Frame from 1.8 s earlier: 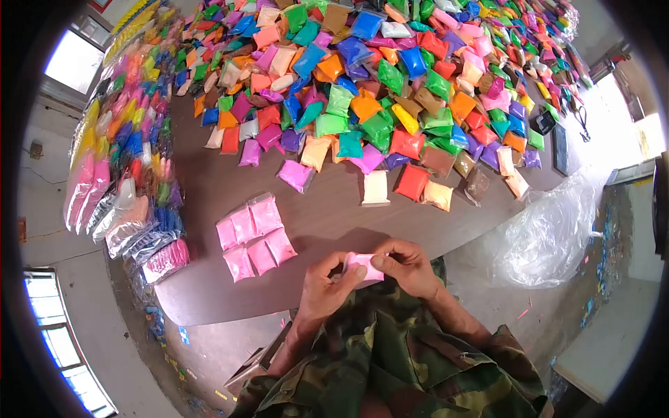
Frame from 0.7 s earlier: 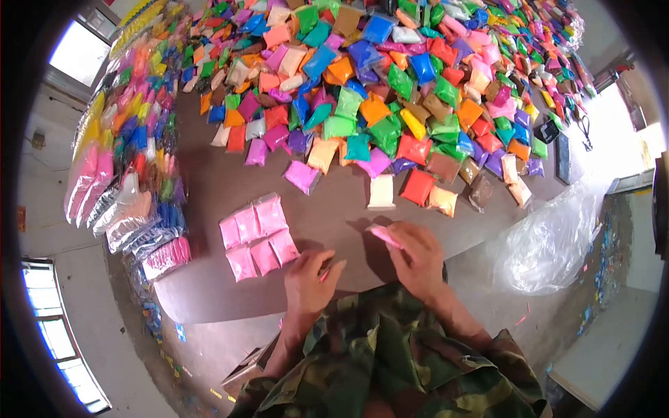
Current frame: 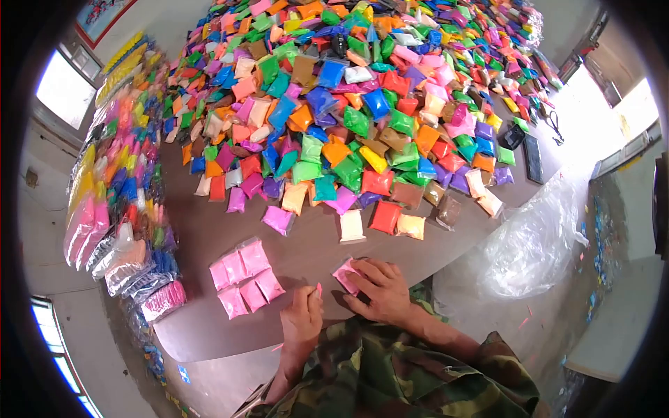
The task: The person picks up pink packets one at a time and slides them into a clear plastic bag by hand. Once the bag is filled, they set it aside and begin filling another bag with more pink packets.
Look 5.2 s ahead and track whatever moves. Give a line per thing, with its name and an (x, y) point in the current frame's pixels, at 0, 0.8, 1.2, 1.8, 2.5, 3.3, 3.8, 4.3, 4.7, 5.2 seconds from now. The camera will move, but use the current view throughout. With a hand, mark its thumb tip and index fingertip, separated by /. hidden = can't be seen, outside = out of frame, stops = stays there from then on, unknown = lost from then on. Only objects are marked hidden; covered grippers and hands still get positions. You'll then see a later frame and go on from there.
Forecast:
pink plastic sculpting knife: (319, 291) (334, 274) (336, 281) (347, 270) (343, 263) (343, 276) (345, 263) (334, 260) (332, 258) (334, 273)
left hand: (319, 294)/(315, 293) (329, 281)/(324, 278) (334, 285)/(329, 282) (344, 272)/(340, 272) (338, 265)/(335, 266) (339, 277)/(335, 277) (340, 266)/(335, 267) (329, 265)/(327, 267) (327, 263)/(324, 265) (330, 278)/(326, 278)
right hand: (349, 299)/(349, 274) (350, 294)/(351, 274) (350, 291)/(353, 274) (354, 291)/(355, 278) (355, 288)/(357, 279) (356, 287)/(357, 281) (356, 287)/(358, 282) (354, 286)/(356, 280) (363, 297)/(359, 284) (355, 294)/(355, 283)

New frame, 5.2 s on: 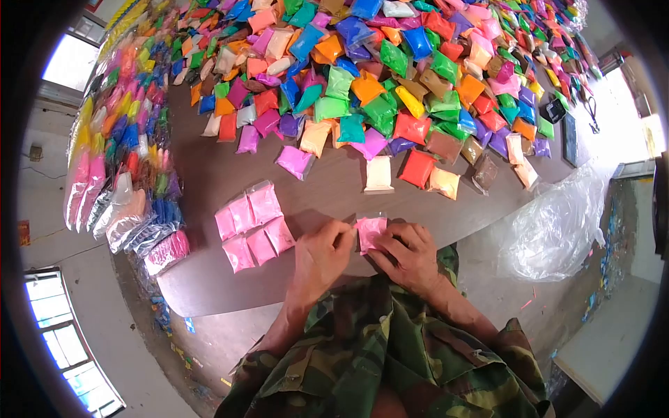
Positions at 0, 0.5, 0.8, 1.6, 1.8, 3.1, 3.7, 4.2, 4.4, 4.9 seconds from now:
pink clay packet: (371, 233) (368, 232) (367, 234) (364, 237) (363, 237) (363, 240) (374, 228) (365, 248) (370, 249) (375, 258)
pink plastic sculpting knife: (354, 227) (355, 239) (352, 232) (354, 242) (351, 229) (344, 241) (361, 244) (367, 243) stops
left hand: (349, 233)/(345, 232) (351, 241)/(346, 241) (343, 240)/(339, 241) (350, 247)/(345, 250) (344, 240)/(338, 243) (336, 254)/(332, 256) (347, 256)/(336, 250) (370, 251)/(363, 238) (365, 249)/(361, 239) (365, 255)/(363, 246)
right hand: (375, 253)/(378, 241) (376, 249)/(377, 235) (372, 245)/(377, 232) (371, 252)/(370, 240) (368, 250)/(367, 238) (366, 252)/(370, 240) (380, 242)/(386, 228) (379, 255)/(373, 250) (375, 258)/(370, 249) (372, 263)/(371, 255)

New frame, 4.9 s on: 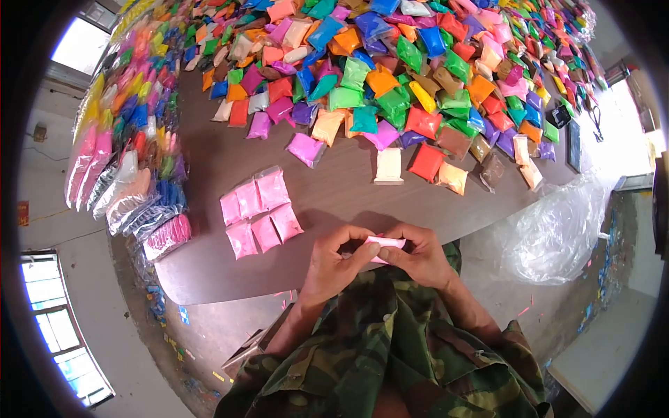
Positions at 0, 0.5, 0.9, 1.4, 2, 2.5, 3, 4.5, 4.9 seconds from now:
pink clay packet: (384, 248) (379, 249) (374, 238) (376, 242) (377, 248) (364, 266) (347, 264) (260, 234) (262, 235)
left hand: (374, 243)/(371, 235) (372, 247)/(369, 239) (362, 243)/(360, 236) (371, 254)/(364, 249) (365, 256)/(363, 252) (363, 277)/(358, 270) (338, 273)/(338, 269) (264, 267)/(247, 263) (265, 261)/(250, 257)
right hand: (381, 252)/(379, 245) (384, 251)/(381, 242) (382, 247)/(377, 241) (378, 249)/(373, 242) (378, 249)/(375, 244) (367, 259)/(365, 262) (338, 257)/(340, 253) (259, 228)/(267, 219) (258, 236)/(266, 231)

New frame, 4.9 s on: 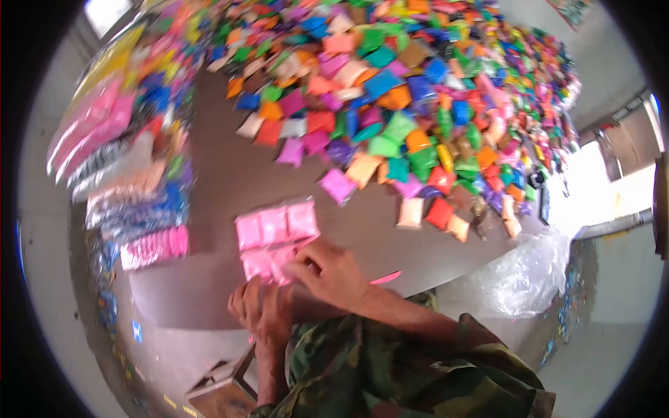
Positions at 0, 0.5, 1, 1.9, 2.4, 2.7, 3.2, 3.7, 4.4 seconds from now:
pink clay packet: hidden (503, 96) (503, 96) (499, 96) (522, 118) (434, 221) (392, 302) (383, 300) (394, 295)
left hand: (287, 291)/(273, 286) (346, 295)/(336, 290) (346, 282)/(340, 278) (342, 280)/(338, 277) (344, 282)/(337, 276) (369, 289)/(356, 275) (385, 306)/(381, 303) (381, 308)/(376, 306) (391, 299)/(389, 295)
right hand: (293, 265)/(303, 261) (424, 207)/(425, 203) (522, 139)/(523, 137) (502, 95)/(506, 99) (531, 120)/(524, 115) (443, 220)/(440, 211) (394, 309)/(387, 298) (393, 306)/(387, 294) (402, 295)/(396, 285)

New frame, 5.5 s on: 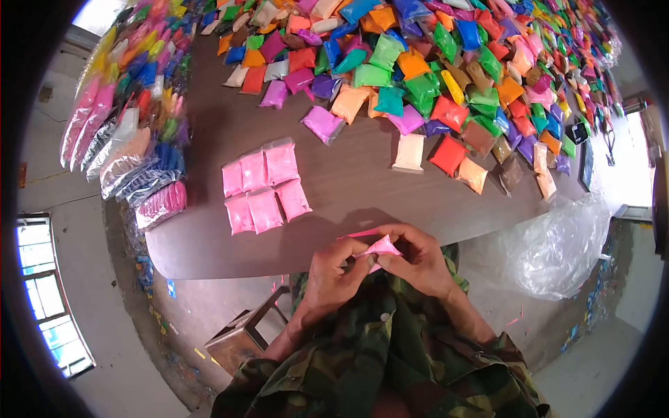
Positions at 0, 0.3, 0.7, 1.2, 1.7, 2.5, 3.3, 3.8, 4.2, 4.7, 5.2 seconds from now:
pink clay packet: (382, 250) (379, 248) (380, 251) (383, 251) (382, 252) (386, 249) (386, 243) (392, 245) (386, 233) (395, 225) (423, 214)
left hand: (372, 260)/(368, 253) (376, 255)/(372, 246) (373, 260)/(371, 251) (369, 257)/(365, 251) (369, 254)/(368, 247) (376, 251)/(373, 248) (377, 251)/(373, 242) (383, 245)/(381, 240) (381, 233)/(378, 223) (393, 227)/(387, 218) (419, 219)/(406, 207)
right hand: (382, 252)/(379, 244) (386, 247)/(383, 241) (381, 256)/(380, 246) (381, 255)/(377, 246) (379, 256)/(375, 247) (387, 252)/(383, 245) (387, 246)/(385, 241) (387, 249)/(386, 240) (395, 244)/(388, 226) (398, 237)/(396, 221) (430, 225)/(425, 204)

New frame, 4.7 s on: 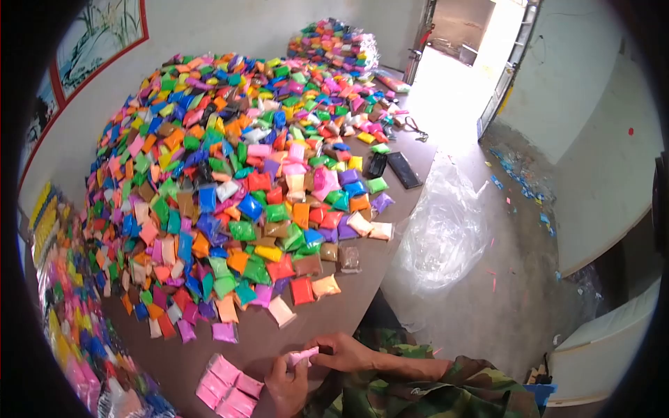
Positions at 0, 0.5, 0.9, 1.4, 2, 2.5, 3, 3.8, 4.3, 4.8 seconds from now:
pink clay packet: (303, 356) (311, 338) (310, 330) (305, 335) (311, 336) (311, 341) (311, 339) (321, 333) stops
left hand: (301, 359)/(295, 357) (312, 343)/(301, 342) (304, 333)/(302, 332) (293, 339)/(293, 336) (304, 340)/(306, 338) (305, 345)/(304, 344) (307, 345)/(302, 347) (307, 346)/(301, 344) (309, 367)/(302, 365) (302, 371)/(299, 371)
right hand: (312, 360)/(304, 353) (319, 341)/(308, 333) (320, 330)/(310, 327) (314, 336)/(306, 331) (318, 338)/(311, 333) (316, 340)/(310, 339) (314, 340)/(306, 337) (322, 336)/(315, 324) (324, 331)/(321, 319) (330, 344)/(320, 326)

